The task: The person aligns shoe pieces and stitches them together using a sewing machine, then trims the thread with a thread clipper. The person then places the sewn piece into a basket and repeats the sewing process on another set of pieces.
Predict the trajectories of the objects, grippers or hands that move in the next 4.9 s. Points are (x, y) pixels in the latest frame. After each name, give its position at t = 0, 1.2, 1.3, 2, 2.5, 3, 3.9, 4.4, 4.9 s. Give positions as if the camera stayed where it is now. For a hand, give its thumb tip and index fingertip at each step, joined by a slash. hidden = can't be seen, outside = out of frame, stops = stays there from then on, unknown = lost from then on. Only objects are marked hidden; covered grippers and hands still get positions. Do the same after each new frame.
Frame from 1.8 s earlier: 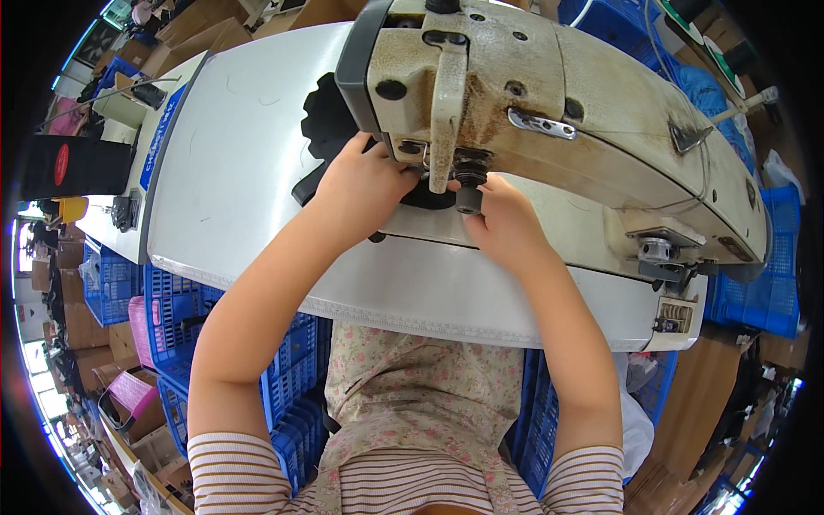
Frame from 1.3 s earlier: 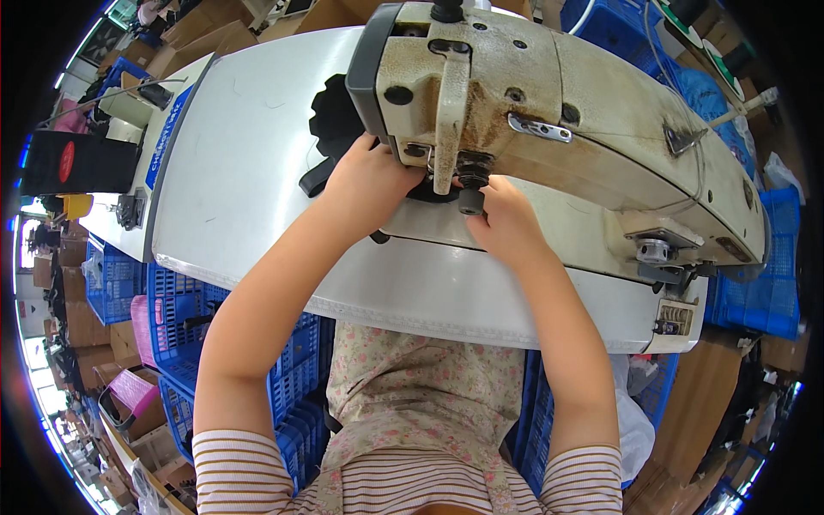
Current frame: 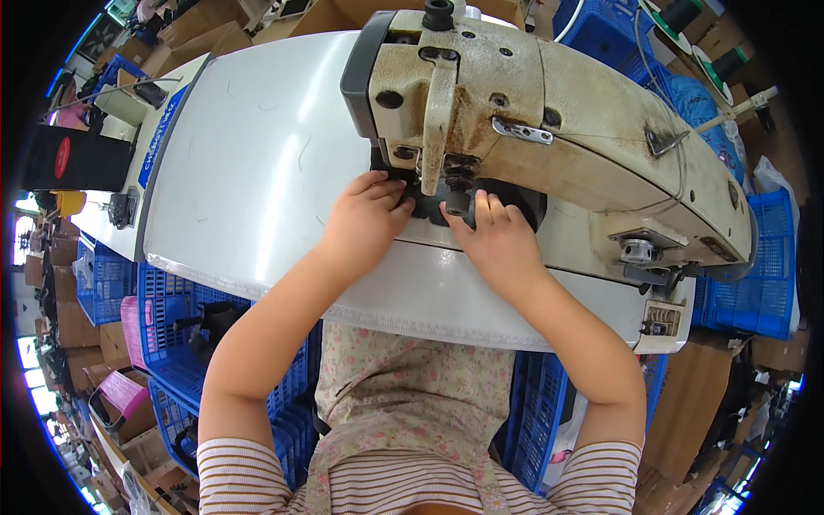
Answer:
black scalloped shoe upper with straps: (479, 201) (481, 198) (482, 198) (520, 200) (522, 200) (517, 202) (515, 201) (474, 194) (480, 193)
grey sewing machine handwheel: (743, 255) (743, 255) (743, 255) (743, 255) (743, 255) (743, 255) (743, 255) (743, 255) (734, 233)
left hand: (394, 214)/(405, 202) (391, 204)/(403, 200) (391, 203)/(403, 200) (392, 182)/(405, 180) (392, 177)/(409, 172) (393, 175)/(410, 171) (390, 173)/(410, 167) (387, 171)/(400, 168) (393, 174)/(402, 161)
right hand: (470, 229)/(449, 205) (460, 231)/(457, 218) (461, 230)/(458, 219) (451, 199)/(453, 197) (450, 193)/(455, 196) (445, 194)/(451, 196) (452, 204)/(453, 200) (619, 310)/(638, 288) (744, 215)/(747, 205)

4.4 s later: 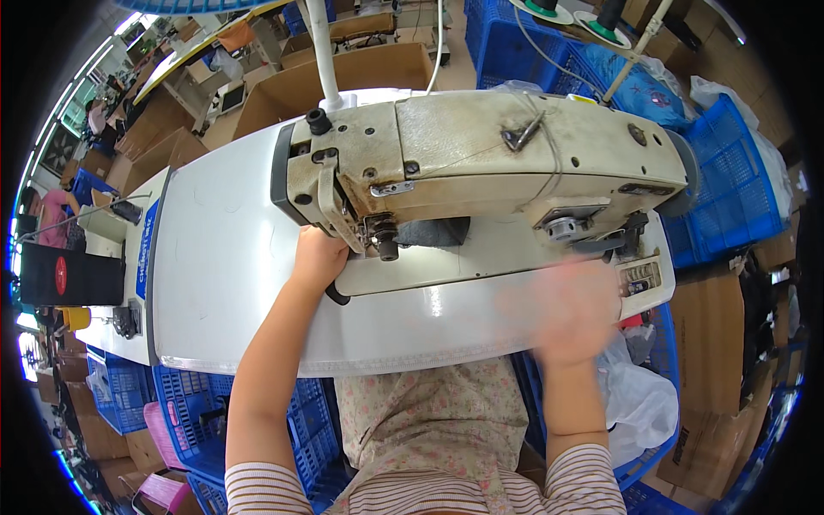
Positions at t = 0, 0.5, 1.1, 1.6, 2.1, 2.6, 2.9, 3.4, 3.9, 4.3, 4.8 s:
black scalloped shoe upper with straps: (431, 233) (438, 230) (420, 230) (269, 197) (260, 243) (263, 246) (265, 243) (231, 290) (220, 333) stops
thread clipper: (636, 286) (636, 286) (636, 286) (632, 294) (599, 298) (354, 263) (351, 255) (350, 272) (291, 267) stops
left hand: (354, 235)/(363, 230) (359, 237)/(363, 223) (339, 240)/(347, 227) (339, 239)/(343, 218) (315, 291)/(312, 280) (321, 289)/(315, 264) (324, 289)/(318, 265) (287, 334)/(286, 308) (279, 378)/(274, 351) stops
right hand: (570, 287)/(581, 262) (688, 148)/(689, 137) (717, 161)/(714, 154) (639, 306)/(635, 296) (581, 301)/(587, 292) (356, 276)/(358, 254) (360, 267)/(355, 253) (348, 283)/(350, 259) (306, 281)/(293, 253) (310, 278)/(304, 262) (299, 271)/(298, 253)

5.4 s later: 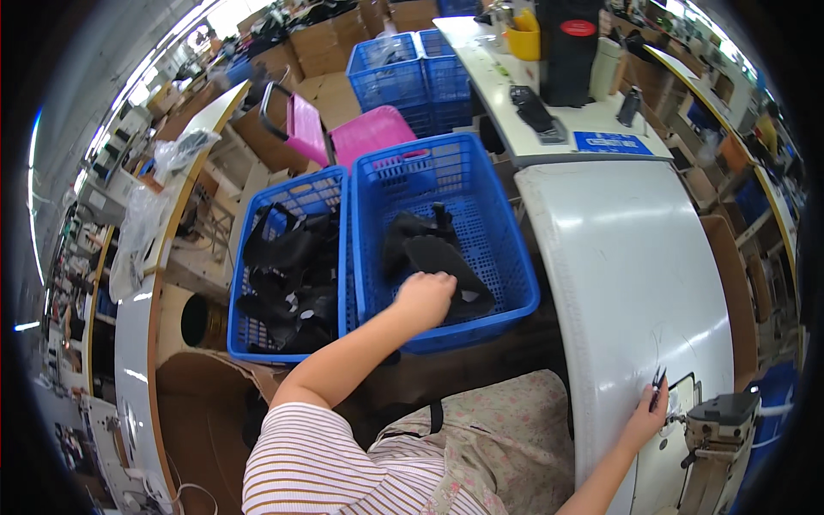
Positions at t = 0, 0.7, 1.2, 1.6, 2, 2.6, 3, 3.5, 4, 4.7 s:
black scalloped shoe upper with straps: (451, 273) (461, 292) (467, 305) stops
black scalloped shoe upper with straps: hidden hidden (567, 155) (571, 374) (591, 427) (602, 464) (601, 477) (585, 458) (599, 425) (594, 419)
small flat black shoe piece: hidden hidden hidden hidden outside outside outside (566, 507) (641, 501) (648, 469)
thread clipper: (657, 390) (657, 394) outside outside stops
left hand: (442, 301)/(447, 288) (278, 212)/(279, 206) (437, 98)/(432, 75) (559, 307)/(570, 272) (592, 369)/(594, 341) (599, 402)/(605, 396) (562, 384)/(585, 400) (577, 444)/(610, 460) (615, 421)/(638, 431) (609, 410)/(632, 417)
right hand: (648, 389)/(660, 379) (649, 393)/(665, 382) outside outside outside outside outside outside (642, 506)/(646, 501) (625, 447)/(645, 441)

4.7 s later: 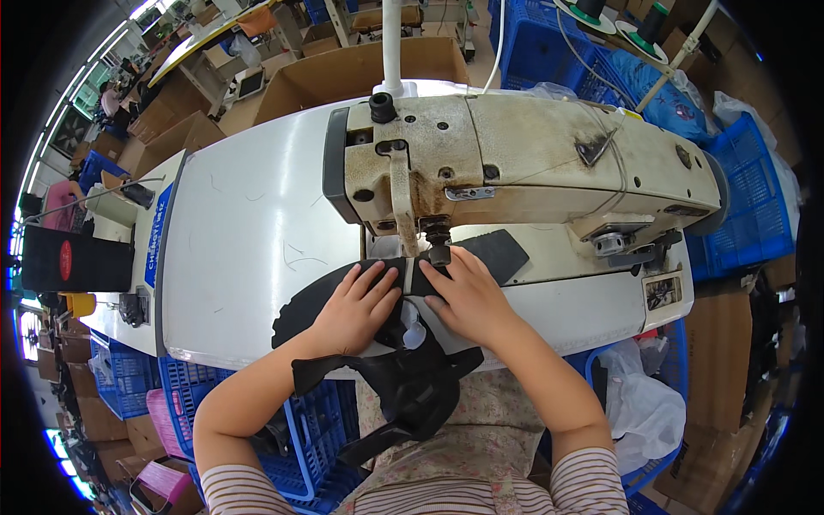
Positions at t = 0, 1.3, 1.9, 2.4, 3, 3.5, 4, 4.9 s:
black scalloped shoe upper with straps: (380, 345) (402, 333) (400, 330) (400, 329) (401, 328) (402, 326) (400, 310) (400, 300)
small flat black shoe piece: (479, 260) (486, 245) (484, 242) (487, 243) (486, 242) (479, 240) (476, 234) hidden
left hand: (377, 320)/(394, 288) (389, 296)/(407, 262) (395, 288)/(409, 258) (398, 285)/(410, 258) (399, 283)/(410, 258) (400, 283)/(409, 257) (393, 281)/(395, 262) (392, 260)/(394, 250)
right hand: (430, 301)/(430, 272) (432, 279)/(427, 269) (431, 274)/(420, 261) (433, 280)/(438, 274) (435, 275)/(438, 267) (429, 285)/(421, 271) (429, 266)/(433, 260) (433, 260)/(442, 259)

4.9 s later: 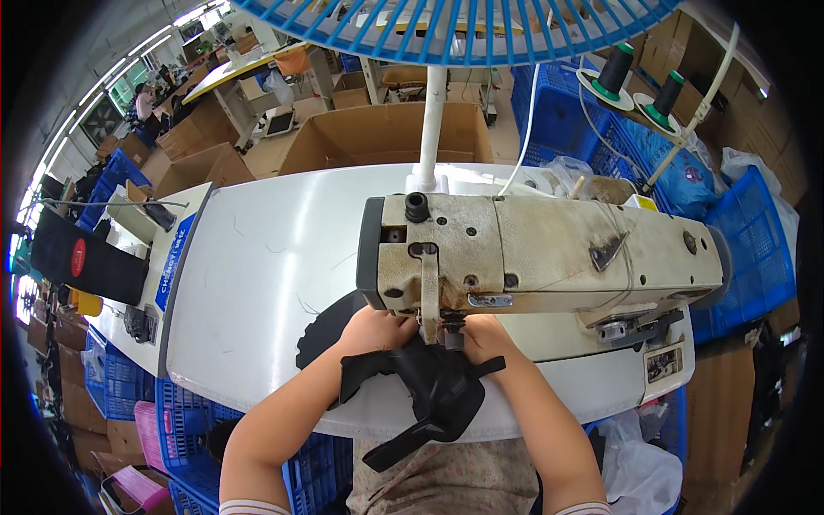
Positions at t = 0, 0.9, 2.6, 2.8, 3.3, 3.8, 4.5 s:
black scalloped shoe upper with straps: (409, 367) (406, 363) (391, 359) (388, 358) (390, 358) (390, 356) (384, 351)
left hand: (406, 328)/(409, 319) (379, 335)/(390, 328) (402, 375)/(392, 335) (409, 371)/(393, 320) (416, 369)/(402, 318) (415, 363)/(401, 311) (411, 376)/(372, 340)
right hand: (445, 333)/(453, 332) (445, 329)/(440, 321) (436, 362)/(432, 334) (441, 359)/(438, 326) (448, 352)/(446, 322) stops

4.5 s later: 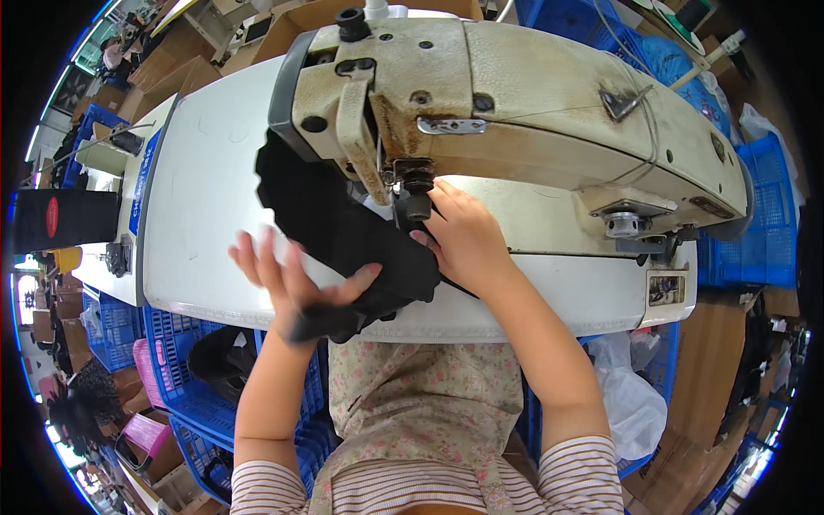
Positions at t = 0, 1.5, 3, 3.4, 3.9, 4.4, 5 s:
black scalloped shoe upper with straps: (345, 234) (331, 238) (328, 204) (322, 192) (320, 193) (326, 203) (325, 183)
small flat black shoe piece: hidden (417, 227) (423, 221) (423, 220) (422, 222) (419, 217) (410, 211)
left hand: (376, 264)/(320, 217) (412, 305)/(401, 263) (395, 263)/(390, 230) (391, 245)/(385, 227) (389, 256)/(385, 223) (386, 270)/(395, 214) (352, 248)/(378, 213)
right hand: (419, 236)/(420, 199) (426, 242)/(421, 217) (440, 224)/(426, 202) (433, 211)/(427, 192) (452, 263)/(438, 211) (452, 212)/(441, 208) (417, 255)/(404, 231)

